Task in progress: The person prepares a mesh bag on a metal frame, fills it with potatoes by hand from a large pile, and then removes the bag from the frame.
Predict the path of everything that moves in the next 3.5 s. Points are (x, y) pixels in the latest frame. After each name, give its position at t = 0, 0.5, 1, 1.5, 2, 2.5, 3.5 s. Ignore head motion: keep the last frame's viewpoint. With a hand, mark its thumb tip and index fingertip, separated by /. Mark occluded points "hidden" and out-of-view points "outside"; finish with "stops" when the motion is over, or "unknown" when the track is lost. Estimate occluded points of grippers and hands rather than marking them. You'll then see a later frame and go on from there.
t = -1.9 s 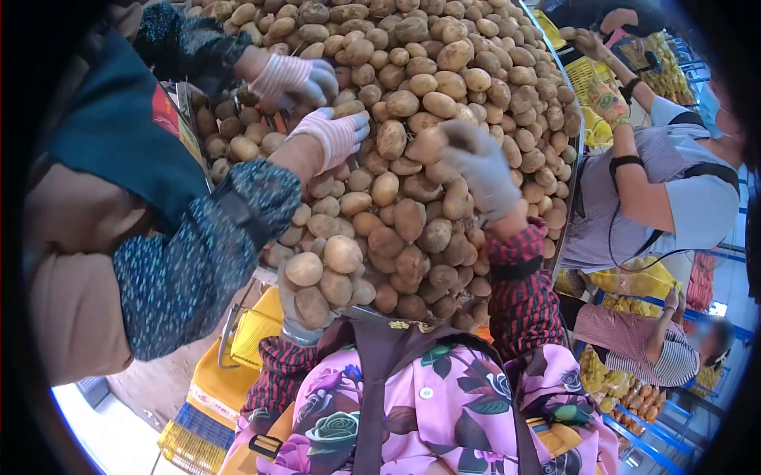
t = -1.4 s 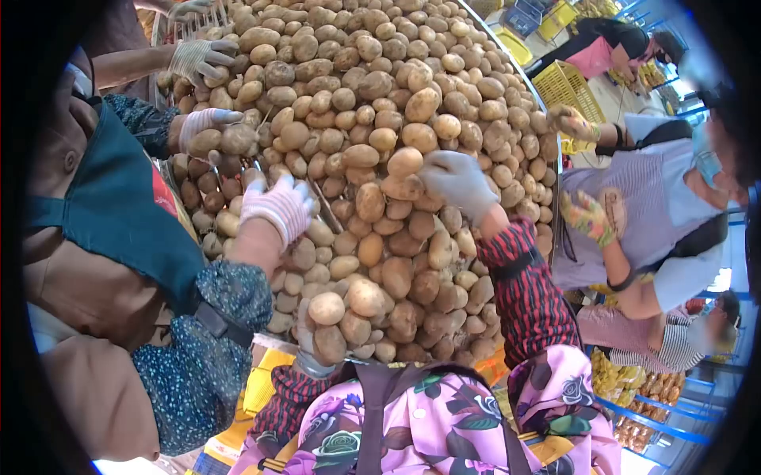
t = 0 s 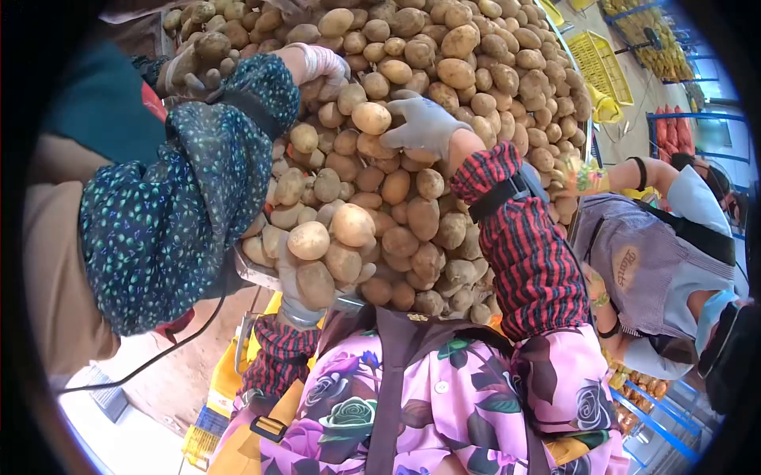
handful of potatoes: (331, 249) (339, 272) (440, 283) (512, 326) hidden hidden hidden
light brown potato: (371, 118) (356, 114) (515, 291) (479, 350) hidden hidden hidden
left hand: (283, 231)/(334, 210) (303, 252)/(343, 232) (415, 262)/(458, 259) (530, 308)/(524, 329) (499, 303)/(497, 311) (402, 200)/(422, 202) (433, 43)/(432, 30)
right hand: (385, 145)/(385, 110) (354, 137)/(367, 101) (517, 298)/(506, 278) (486, 349)/(486, 345) (497, 332)/(493, 324) (444, 197)/(451, 178) (452, 61)/(451, 41)

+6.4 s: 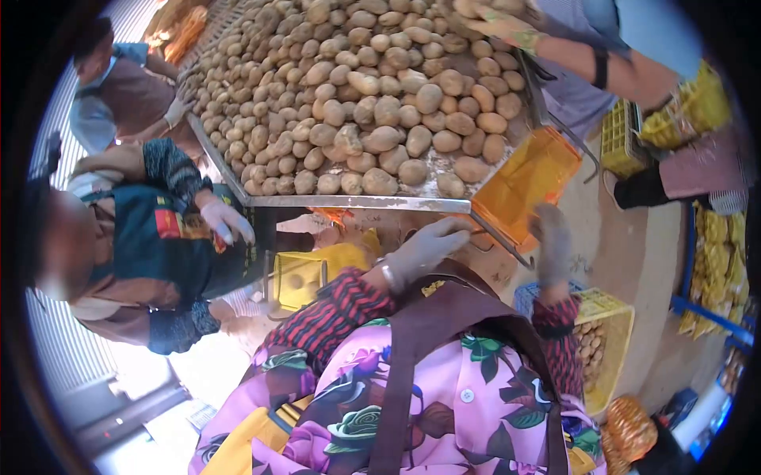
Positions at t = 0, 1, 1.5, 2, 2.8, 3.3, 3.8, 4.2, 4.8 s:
handful of potatoes: hidden hidden (311, 88) (275, 95) (276, 102) (341, 130) (454, 162) hidden hidden
small brown potato: hidden hidden (323, 37) (305, 31) (301, 44) (386, 89) (481, 236) (476, 190) (448, 157)
left hand: (470, 240)/(476, 235) (296, 70)/(319, 63) (300, 73)/(323, 63) (257, 95)/(278, 75) (254, 100)/(275, 80) (322, 114)/(350, 109) (450, 144)/(464, 161) (453, 154)/(466, 176) (443, 141)/(453, 155)
right hand: (541, 229)/(541, 214) (351, 41)/(341, 29) (320, 43)/(325, 33) (303, 43)/(304, 32) (301, 36)/(299, 35) (401, 84)/(379, 76) (492, 230)/(489, 222) (465, 187)/(494, 181) (443, 163)/(459, 148)

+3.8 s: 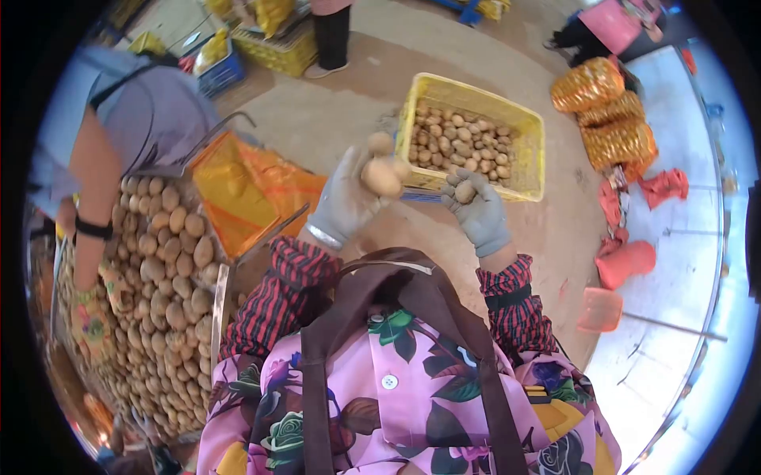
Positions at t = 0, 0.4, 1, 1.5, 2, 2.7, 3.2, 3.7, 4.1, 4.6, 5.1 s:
small brown potato: (465, 191) (440, 171) (381, 174) hidden hidden hidden hidden hidden hidden hidden hidden
left hand: (362, 158)/(385, 152) (377, 163)/(404, 163) (357, 165)/(383, 165) (227, 274)/(235, 256) (195, 382)/(190, 365) (123, 357)/(119, 354) (133, 355)/(123, 354) (129, 353)/(124, 352) (131, 360)/(131, 356) (127, 356)/(125, 361) (128, 354)/(123, 356)
right hand: (469, 177)/(453, 171) (432, 181)/(439, 141) (382, 183)/(379, 151) (338, 116)/(333, 106) (144, 335)/(134, 330) (99, 310)/(92, 316) (104, 328)/(96, 328) (112, 331)/(105, 330) (112, 319)/(99, 316) (113, 337)/(101, 317) (103, 344)/(108, 336)

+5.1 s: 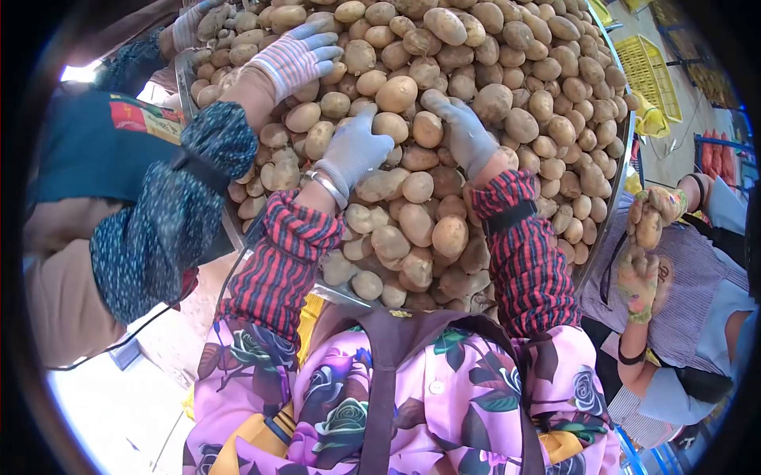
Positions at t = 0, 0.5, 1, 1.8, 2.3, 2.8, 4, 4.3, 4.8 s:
handful of potatoes: (362, 152) (363, 148) (452, 313) (509, 430) hidden hidden hidden hidden hidden
handful of potatoes: hidden hidden hidden hidden hidden hidden hidden (420, 338) (347, 289)
left hand: (382, 141)/(368, 104) (381, 126)/(378, 110) (386, 156)/(397, 125) (510, 437)/(514, 425) (501, 419)/(505, 414) (427, 358)/(434, 346) (429, 215)/(428, 195) (401, 252)/(427, 227) (345, 279)/(353, 248)
right hand: (428, 96)/(419, 100) (422, 104)/(416, 81) (416, 120)/(408, 120) (509, 429)/(509, 425) (501, 433)/(504, 431) (475, 363)/(478, 346) (431, 270)/(449, 231) (423, 278)/(448, 237) (437, 267)/(449, 252)

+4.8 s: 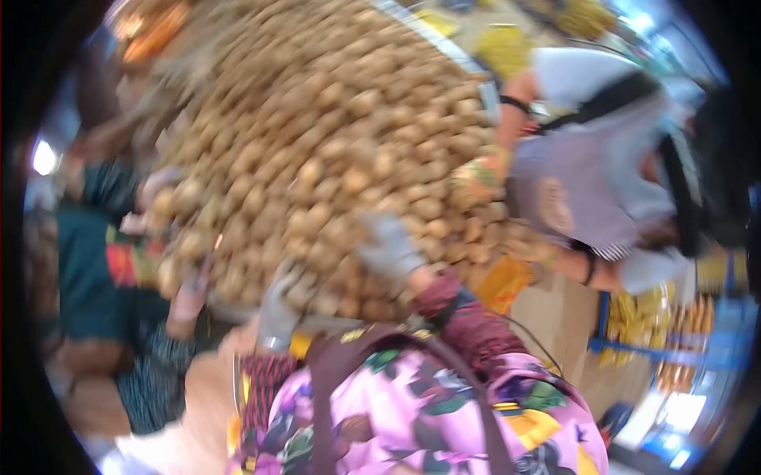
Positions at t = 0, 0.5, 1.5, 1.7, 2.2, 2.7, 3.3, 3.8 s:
handful of potatoes: (297, 291) (302, 284) (281, 162) (279, 146) (289, 251) (260, 257) (261, 257) (256, 263)
oval brown potato: hidden hidden (304, 127) (328, 126) hidden hidden hidden hidden
left hand: (291, 280)/(293, 259) (290, 260)/(303, 248) (288, 159)/(283, 148) (282, 152)/(282, 144) (259, 237)/(285, 216) (248, 263)/(262, 237) (260, 254)/(248, 239) (201, 213)/(191, 194)
right hand: (353, 242)/(359, 228) (337, 163)/(341, 142) (304, 125)/(310, 115) (328, 130)/(328, 120) (318, 203)/(312, 186) (276, 191)/(271, 177) (275, 164)/(268, 151) (270, 173)/(273, 157)

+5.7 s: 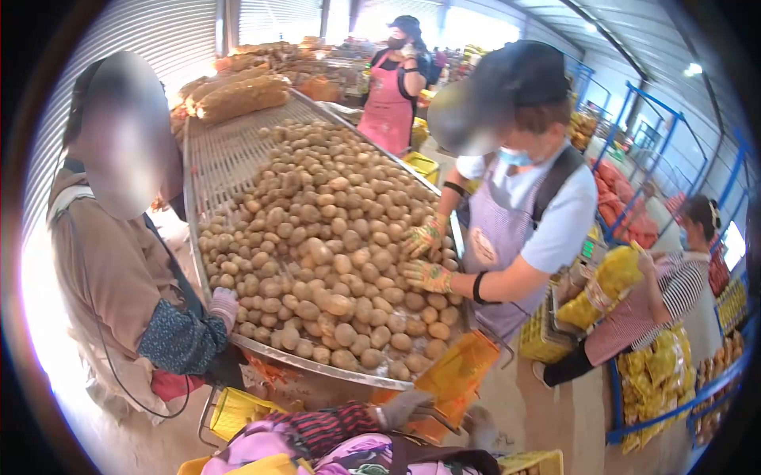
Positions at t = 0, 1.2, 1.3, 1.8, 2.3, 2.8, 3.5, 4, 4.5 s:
handful of potatoes: hidden hidden hidden hidden (299, 235) (282, 258) (278, 255) (270, 263) (264, 255)
left hand: (432, 397)/(438, 403) (321, 217)/(313, 207) (318, 218)/(311, 213) (291, 261)/(283, 256) (287, 237)/(298, 235) (286, 249)/(290, 241) (272, 244)/(285, 239) (260, 257)/(273, 245) (253, 254)/(263, 242)
right hand: (467, 422)/(468, 416) (320, 252)/(323, 239) (320, 254)/(323, 238) (327, 235)/(329, 232) (307, 223)/(307, 221) (320, 231)/(313, 229) (298, 222)/(290, 211) (296, 223)/(290, 212) (268, 229)/(265, 222)

